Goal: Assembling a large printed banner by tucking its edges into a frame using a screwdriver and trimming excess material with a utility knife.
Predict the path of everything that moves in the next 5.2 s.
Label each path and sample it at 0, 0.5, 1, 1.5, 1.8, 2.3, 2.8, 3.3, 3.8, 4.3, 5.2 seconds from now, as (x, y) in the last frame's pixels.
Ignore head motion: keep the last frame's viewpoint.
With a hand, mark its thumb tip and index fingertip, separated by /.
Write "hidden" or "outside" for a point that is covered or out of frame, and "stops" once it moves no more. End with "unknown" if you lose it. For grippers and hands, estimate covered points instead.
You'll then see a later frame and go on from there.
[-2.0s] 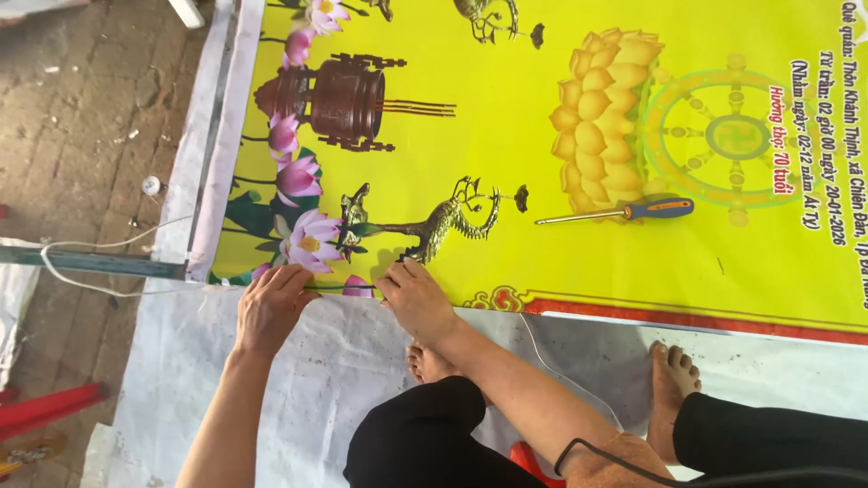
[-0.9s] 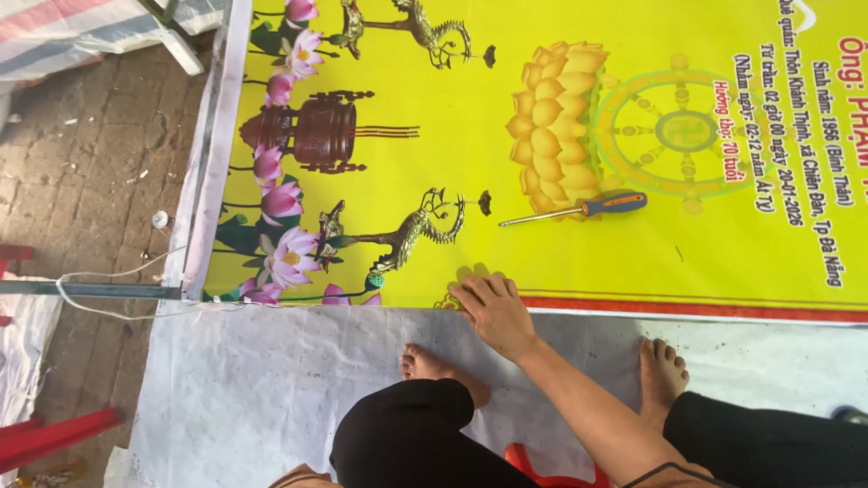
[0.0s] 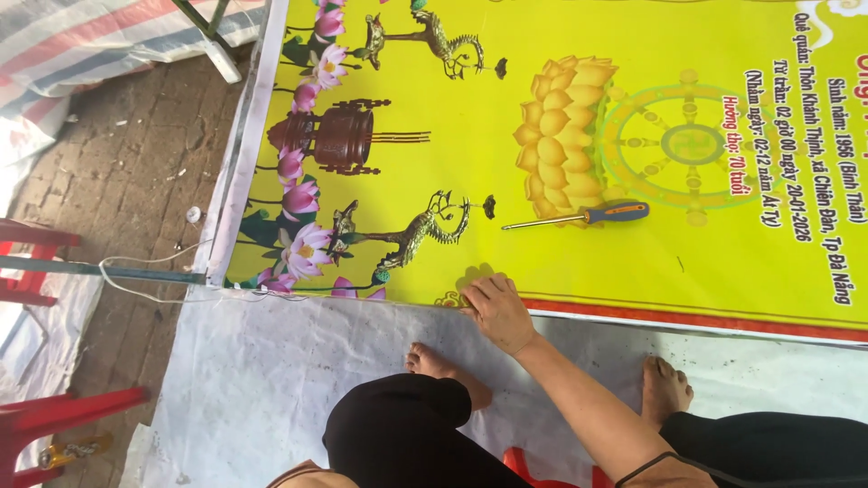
screwdriver with blue and orange handle: (579, 217) (579, 217) (579, 217) (579, 217) (579, 217) (579, 217) (579, 217) (579, 217) (579, 217) (579, 217) (615, 203)
left hand: (461, 343)/(468, 317) (471, 309)/(473, 294) (484, 297)/(484, 290) (508, 306)/(511, 295) (517, 304)/(517, 295) (528, 305)/(531, 294) (523, 307)/(525, 293) (524, 311)/(526, 294) (585, 313)/(594, 295) (595, 307)/(597, 287) (599, 314)/(608, 289)
right hand: (456, 308)/(463, 292) (476, 295)/(475, 290) (484, 305)/(488, 288) (509, 308)/(516, 293) (525, 306)/(534, 291) (538, 307)/(546, 292) (545, 305)/(556, 291) (649, 301)/(651, 305) (629, 310)/(638, 295) (638, 307)/(648, 291) (620, 258)/(640, 235)

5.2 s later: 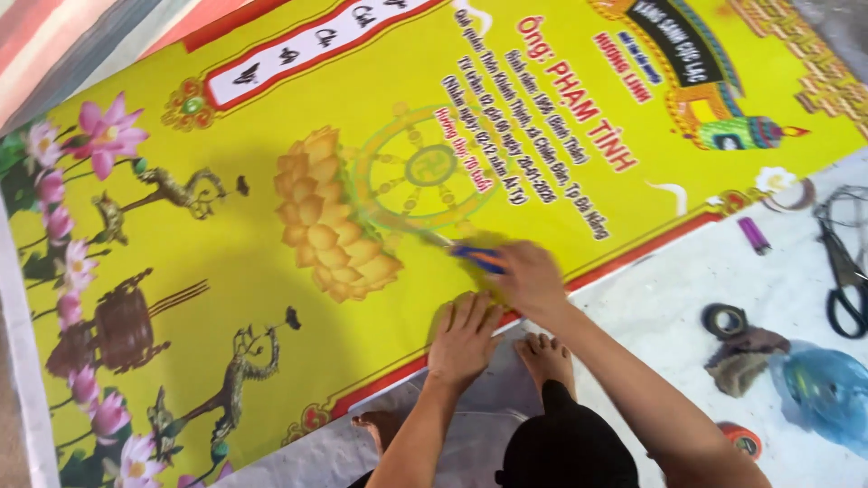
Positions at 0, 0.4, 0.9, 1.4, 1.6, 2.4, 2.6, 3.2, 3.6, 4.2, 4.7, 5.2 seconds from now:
screwdriver with blue and orange handle: (448, 245) (685, 339) (665, 343) stops
right hand: (492, 277)/(495, 251) (667, 374)/(676, 383) (613, 299)/(621, 284) (597, 291)/(599, 270) (598, 290)/(602, 270) (643, 261)/(647, 236) (676, 248)/(676, 227) (676, 244)/(677, 226) (683, 220)/(707, 212) (698, 206)/(736, 209) (711, 204)/(746, 206) (691, 267)/(725, 258)

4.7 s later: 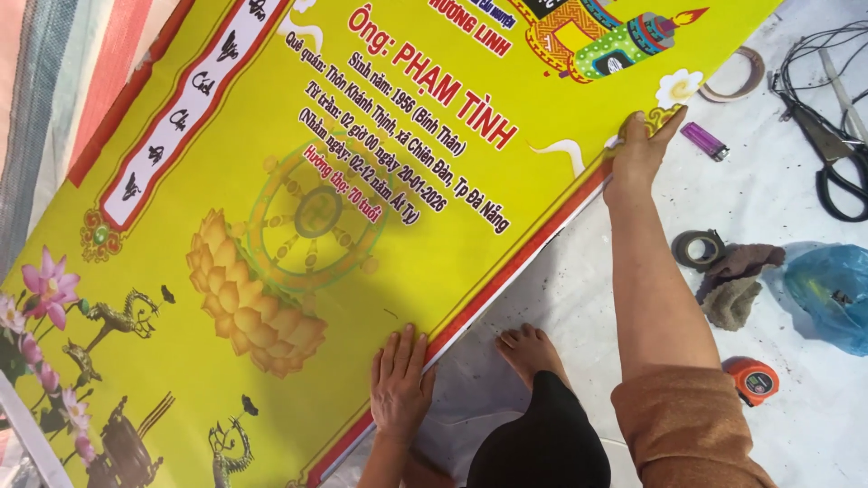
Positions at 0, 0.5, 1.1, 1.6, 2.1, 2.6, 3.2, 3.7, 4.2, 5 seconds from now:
screwdriver with blue and orange handle: (643, 290) (643, 290) (638, 314) (660, 362) outside (488, 356) (443, 331) (428, 344) (425, 332) (405, 359)
left hand: (435, 364)/(420, 334) (434, 363)/(418, 333) (427, 395)/(417, 363) (425, 427)/(397, 403) (426, 413)/(391, 389) (424, 378)/(404, 364) (401, 384)/(395, 368) (374, 408)/(373, 392) (371, 414)/(355, 407) (388, 393)/(376, 382)
right hand: (637, 123)/(684, 106) (634, 205)/(673, 180) (631, 337)/(647, 297) (652, 388)/(669, 337) outside/(702, 414) (478, 372)/(484, 346) (448, 356)/(453, 334) (441, 348)/(432, 333) (439, 341)/(434, 327) (412, 370)/(411, 352)

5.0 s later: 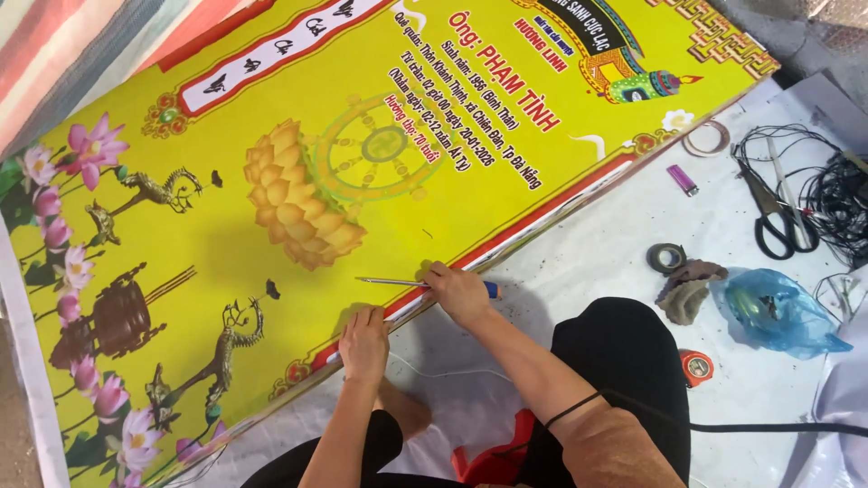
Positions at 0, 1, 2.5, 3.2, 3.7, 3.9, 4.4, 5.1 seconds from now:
screwdriver with blue and orange handle: (426, 285) (531, 226) (592, 95) (502, 13) (505, 22) (505, 17) outside (604, 171)
left hand: (391, 324)/(384, 311) (490, 261)/(481, 252) (497, 255)/(487, 243) (491, 256)/(487, 244) (475, 280)/(472, 270) (474, 281)/(471, 272) (479, 265)/(479, 251) (459, 279)/(458, 241)
right hand: (425, 300)/(430, 283) (503, 248)/(509, 234) (567, 182)/(566, 161) (505, 85)/(504, 55) (532, 73)/(546, 52) (541, 66)/(548, 62) (553, 71)/(544, 61) (603, 196)/(603, 168)

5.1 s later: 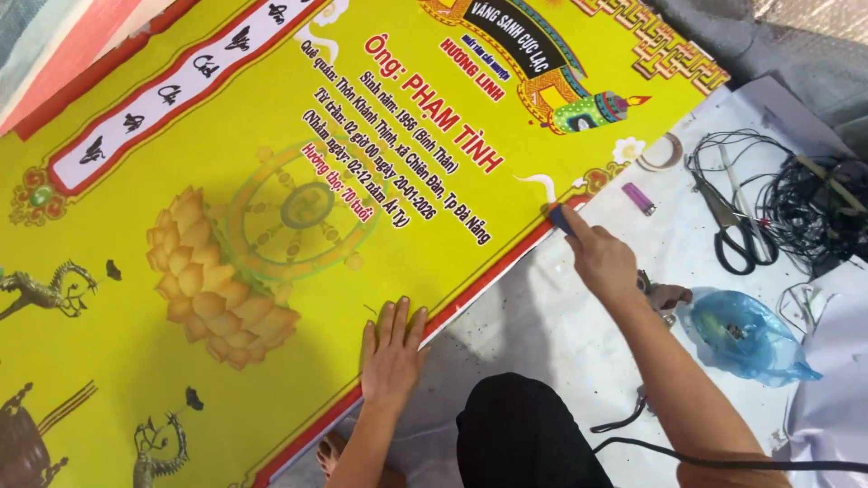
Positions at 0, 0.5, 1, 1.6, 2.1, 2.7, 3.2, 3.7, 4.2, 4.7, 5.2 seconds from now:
screwdriver with blue and orange handle: (575, 244) (602, 280) (599, 297) (599, 297) (599, 297) (599, 297) (592, 325) (618, 309) (336, 464) (213, 446) (251, 432)
purple lighter: (639, 198) (639, 198) (640, 186) (584, 285) (697, 325) (720, 353) (599, 347) (639, 314) (392, 414) (426, 348) (436, 383)
left hand: (427, 348)/(419, 308) (418, 347)/(418, 304) (413, 349)/(419, 308) (418, 345)/(418, 304) (419, 339)/(418, 299) (395, 362)/(392, 323) (377, 411)/(358, 372) (369, 432)/(356, 394) (343, 449)/(327, 406) (262, 457)/(237, 445) (288, 442)/(267, 428)
right hand: (571, 239)/(568, 207) (601, 272)/(612, 254) (629, 212)/(631, 198) (592, 300)/(591, 291) (719, 346)/(716, 334) (773, 349)/(743, 345) (595, 347)/(593, 329) (626, 318)/(627, 310) (399, 428)/(396, 415) (422, 334)/(414, 311) (426, 350)/(430, 377)

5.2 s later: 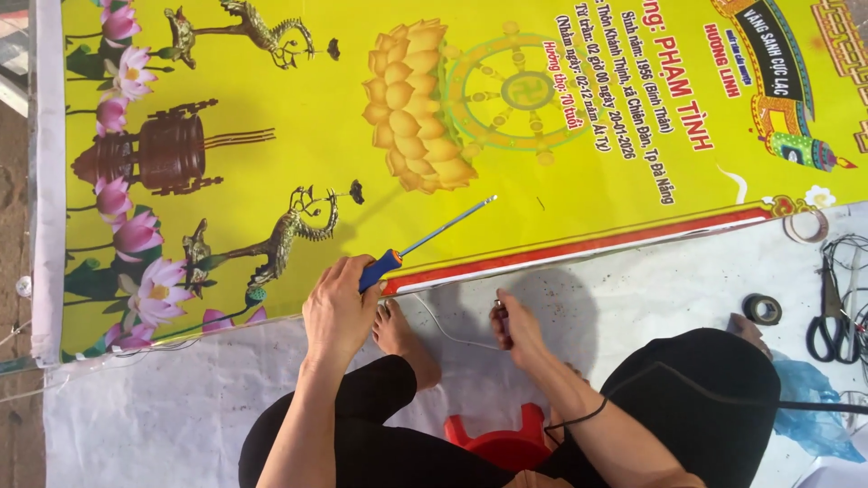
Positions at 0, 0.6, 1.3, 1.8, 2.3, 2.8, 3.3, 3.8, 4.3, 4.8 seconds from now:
screwdriver with blue and orange handle: (410, 251) (418, 251) (424, 257) (445, 259) (501, 304) (515, 305) (529, 271) (525, 257) (521, 261) (512, 270)
purple lighter: (503, 323) (498, 312) (482, 310) (493, 311) (524, 317) (502, 309) (512, 285) (509, 274) stops
left hand: (382, 287)/(370, 264) (387, 288)/(377, 265) (392, 294)/(382, 273) (413, 297)/(404, 272) (464, 331)/(460, 307) (444, 301)/(442, 268) (450, 266)/(447, 228) stops
right hand: (503, 292)/(492, 316) (501, 291)/(485, 298) (488, 288)/(470, 295) (493, 282)/(491, 293) (501, 313)/(505, 320) (505, 308)/(496, 290) (520, 264)/(517, 270) (513, 253)/(513, 253) (515, 254)/(514, 257) (514, 264)/(513, 265)

